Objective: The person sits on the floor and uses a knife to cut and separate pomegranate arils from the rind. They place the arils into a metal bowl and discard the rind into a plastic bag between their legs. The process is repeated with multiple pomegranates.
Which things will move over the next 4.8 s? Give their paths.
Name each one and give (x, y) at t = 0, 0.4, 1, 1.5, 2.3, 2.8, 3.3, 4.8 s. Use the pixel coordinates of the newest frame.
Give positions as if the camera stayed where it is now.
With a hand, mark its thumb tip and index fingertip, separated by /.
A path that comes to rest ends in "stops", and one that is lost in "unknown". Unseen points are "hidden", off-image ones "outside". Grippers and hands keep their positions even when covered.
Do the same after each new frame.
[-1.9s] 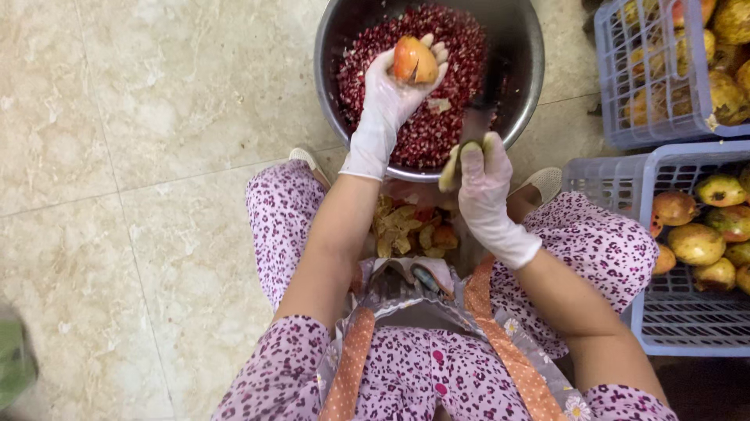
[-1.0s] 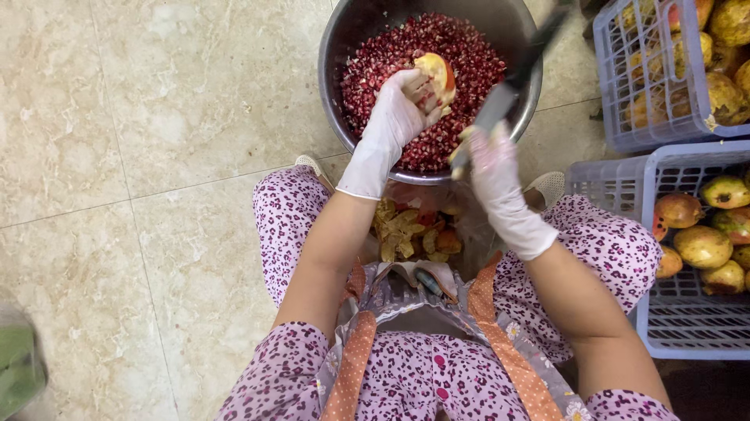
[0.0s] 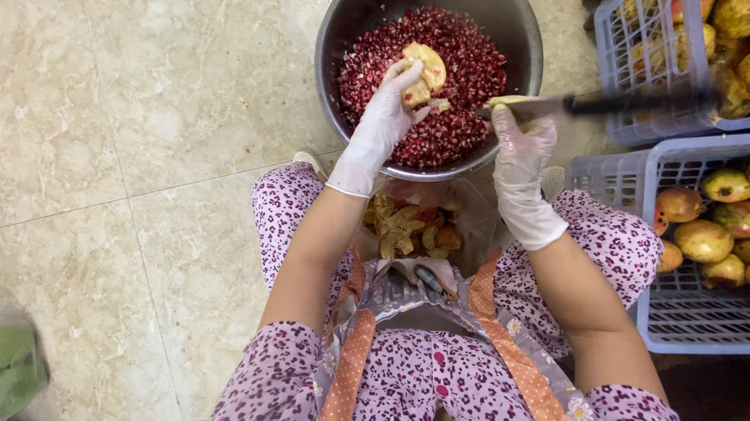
black-handled knife: (580, 105) (516, 137) (521, 136) (505, 149) (515, 145) (506, 139) (535, 130) (528, 125)
pomegranate section with orange rind: (423, 72) (441, 92) (440, 89) (440, 89) (445, 97) (460, 100) (446, 104) (441, 95)
left hand: (417, 67)/(414, 60) (427, 81)/(429, 79) (425, 79)/(439, 62) (426, 83)/(434, 57) (429, 88)/(445, 68) (447, 106)/(453, 78) (428, 91)/(444, 72) (432, 99)/(438, 76)
right hand: (495, 106)/(505, 98) (456, 117)/(461, 115) (455, 122)/(461, 120) (449, 122)/(454, 118) (462, 113)/(467, 110) (464, 116)/(468, 110) (481, 103)/(486, 101) (466, 105)/(471, 104)

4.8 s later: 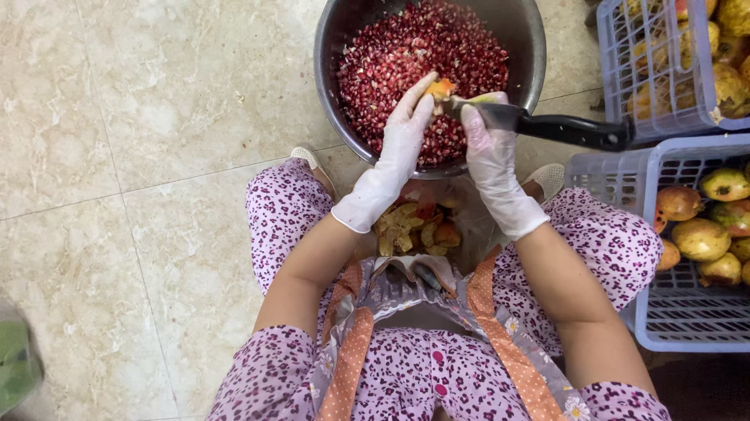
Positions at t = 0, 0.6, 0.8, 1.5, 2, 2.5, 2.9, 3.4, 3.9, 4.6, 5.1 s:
black-handled knife: (527, 124) (530, 110) (520, 103) (558, 103) (589, 93) (498, 87) (476, 90) (494, 84) (479, 86) (485, 86) (554, 72)
pomegranate section with orange rind: (439, 94) (434, 91) (432, 101) (434, 150) hidden hidden hidden hidden hidden hidden hidden
small pale pomegranate membrane piece: hidden hidden hidden (442, 99) (436, 97) (448, 105) (444, 118) (445, 115) (442, 118) (445, 140) hidden
left hand: (431, 98)/(436, 74) (413, 94)/(418, 76) (410, 103)/(416, 85) (412, 149)/(418, 132) (428, 95)/(441, 82) (442, 113)/(443, 105) (444, 112)/(446, 116) (436, 109)/(443, 107) (442, 123)/(442, 103) (449, 143)/(447, 125) (460, 137)/(461, 135)
right hand: (465, 104)/(470, 103) (475, 102)/(479, 102) (465, 107)/(461, 103) (498, 97)/(495, 97) (514, 94)/(524, 78) (460, 111)/(469, 96) (445, 119)/(450, 112) (465, 110)/(463, 99) (443, 126)/(448, 113) (460, 107)/(459, 118) (522, 84)/(523, 72)

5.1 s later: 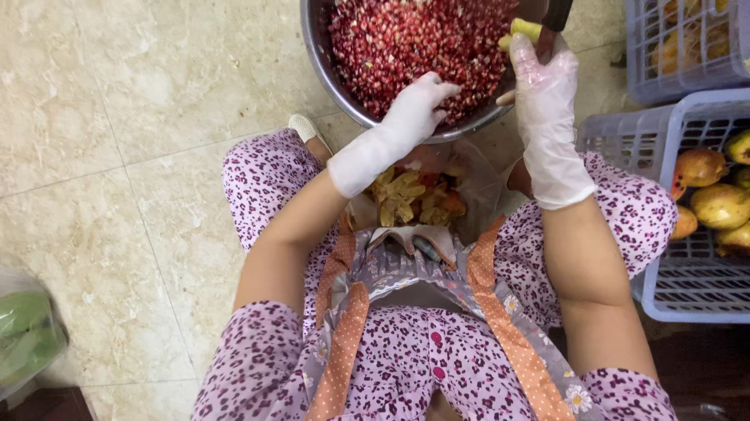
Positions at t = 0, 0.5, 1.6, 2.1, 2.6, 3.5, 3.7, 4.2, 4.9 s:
black-handled knife: (553, 26) (596, 27) (577, 30) (625, 35) (596, 50) (586, 49) (596, 47) (623, 66) (526, 67)
left hand: (453, 104)/(455, 101) (431, 80)/(441, 68) (428, 175)/(428, 171) (427, 97)/(462, 65) (392, 19)/(347, 7) (415, 60)/(439, 7) (393, 53)/(402, 8) (393, 30)/(398, 25) (431, 52)/(430, 43)
right hand: (518, 41)/(521, 28) (557, 32)/(548, 25) (513, 51)/(525, 32) (557, 46)/(553, 35) (560, 57)/(555, 55) (550, 56)/(553, 61) (559, 50)/(557, 49) (595, 39)/(569, 12) (527, 76)/outside

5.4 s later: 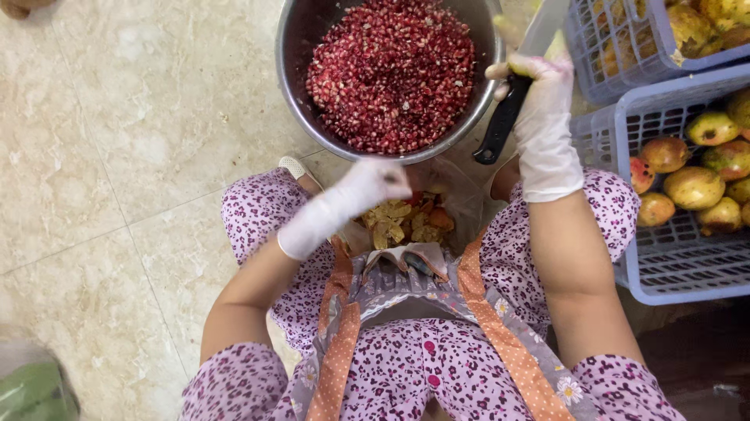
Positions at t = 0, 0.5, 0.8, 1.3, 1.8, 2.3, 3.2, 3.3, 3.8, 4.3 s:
black-handled knife: (521, 76) (621, 91) (685, 101) outside (472, 107) (426, 172) hidden hidden hidden hidden
red-orange pomegranate with dark spots: (639, 174) (639, 174) (633, 165) outside (401, 130) (363, 103) (374, 117) (374, 124) (383, 113) (378, 113)
left hand: (405, 188)/(404, 186) (418, 198)/(428, 171) (442, 190)/(455, 161) (439, 170)/(450, 128) (388, 117)/(411, 96) (362, 105)/(356, 74) (353, 106)/(378, 96) (348, 99)/(389, 113) (388, 124)/(375, 78) (355, 103)/(375, 90)

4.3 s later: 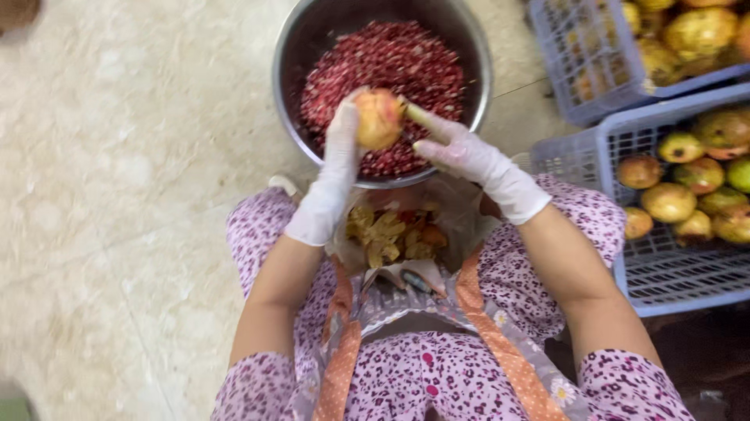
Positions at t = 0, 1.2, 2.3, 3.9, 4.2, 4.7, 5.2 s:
black-handled knife: hidden (441, 152) (448, 166) (479, 208) (459, 205) (446, 181) (442, 180)
red-orange pomegranate with dark spots: (376, 118) (381, 119) (339, 133) hidden (368, 113) (384, 115) (374, 119)
pomegranate crown cap: hidden (416, 77) (404, 108) (407, 230) (419, 228) stops
left hand: (354, 108)/(372, 96) (371, 135)/(375, 86) (385, 103)/(398, 98) unknown
right hand: (414, 147)/(409, 105) (449, 94)/(425, 107) (427, 115)/(419, 139) (399, 229)/(384, 217) (408, 197)/(387, 179) (410, 141)/(405, 111) (409, 145)/(404, 103)

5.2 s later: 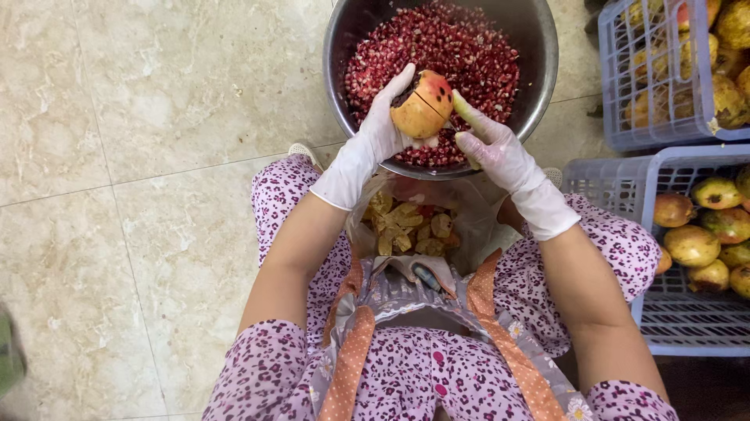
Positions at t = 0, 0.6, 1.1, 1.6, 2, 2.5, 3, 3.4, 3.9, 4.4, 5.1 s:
black-handled knife: (482, 178) (477, 176) (475, 175) (472, 175) (472, 174) (471, 172) (470, 171) (463, 164) (466, 167) (469, 169) (463, 151)
red-orange pomegranate with dark spots: (422, 104) (431, 88) (418, 95) (428, 90) (425, 92) (429, 101) (431, 86) (428, 92) (423, 90) (426, 84) (426, 99)
left hand: (406, 65)/(440, 94) (444, 91)/(426, 54) (411, 67)/(435, 82) (427, 80)/(417, 58) (431, 81)/(423, 64) (412, 66)/(432, 85) (436, 84)/(423, 59) (421, 75)/(427, 73) (402, 64)/(429, 84) (430, 83)/(418, 55) (420, 76)/(425, 73)
right hand: (455, 136)/(454, 92) (452, 130)/(453, 90) (447, 139)/(459, 86) (449, 133)/(442, 100) (440, 135)/(450, 88) (452, 124)/(459, 93) (451, 125)/(443, 100) (442, 140)/(458, 82) (452, 124)/(457, 83) (450, 124)/(444, 91) (438, 135)/(446, 101)

